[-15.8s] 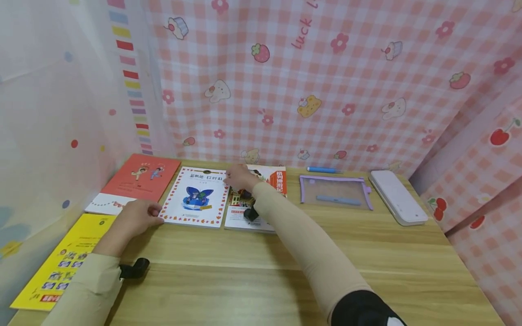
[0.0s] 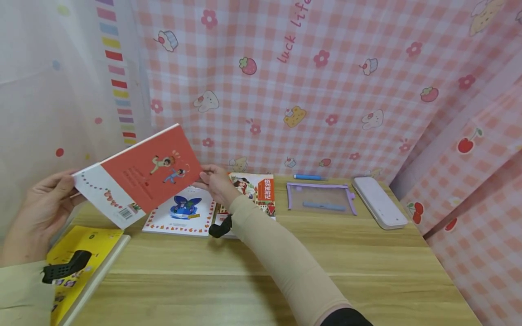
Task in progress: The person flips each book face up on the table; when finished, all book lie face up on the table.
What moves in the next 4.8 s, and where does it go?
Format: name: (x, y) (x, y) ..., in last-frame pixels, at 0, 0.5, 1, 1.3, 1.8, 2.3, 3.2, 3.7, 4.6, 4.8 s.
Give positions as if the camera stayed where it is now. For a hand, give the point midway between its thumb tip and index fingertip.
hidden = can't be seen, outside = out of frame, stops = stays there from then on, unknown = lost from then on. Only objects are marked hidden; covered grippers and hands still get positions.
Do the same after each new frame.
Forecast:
red book with white band: (140, 176) (144, 175) (144, 173) (145, 167) (143, 165) (144, 164) (140, 159) (141, 162) (150, 170) (151, 170)
right hand: (199, 170) (203, 170) (204, 169) (205, 167) (204, 165) (204, 165) (202, 163) (201, 158) (203, 142) (204, 139)

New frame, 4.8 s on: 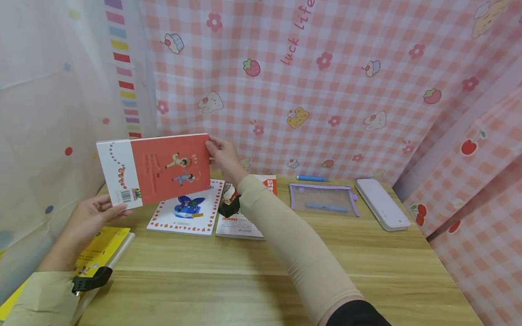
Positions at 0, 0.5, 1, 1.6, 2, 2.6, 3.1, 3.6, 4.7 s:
left hand: (130, 197) (131, 198) (134, 200) (128, 201) (122, 200) (120, 203) (121, 199) (120, 197) (113, 192)

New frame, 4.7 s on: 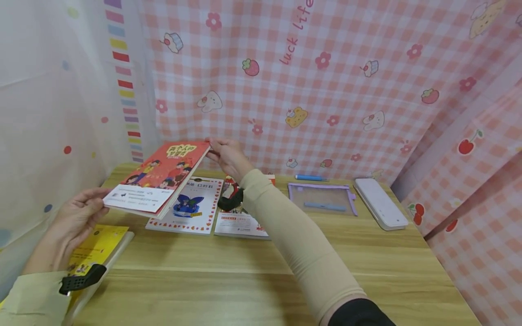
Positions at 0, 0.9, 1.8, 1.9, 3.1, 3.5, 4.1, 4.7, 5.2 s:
red book with white band: (160, 175) (161, 178) (158, 179) (157, 179) (144, 186) (142, 187) (137, 184) (137, 187) (138, 190)
left hand: (113, 191) (111, 192) (110, 194) (109, 193) (97, 201) (95, 206) (91, 206) (90, 206) (96, 204)
right hand: (209, 140) (212, 142) (208, 143) (207, 144) (190, 153) (185, 155) (176, 160) (173, 170) (169, 176)

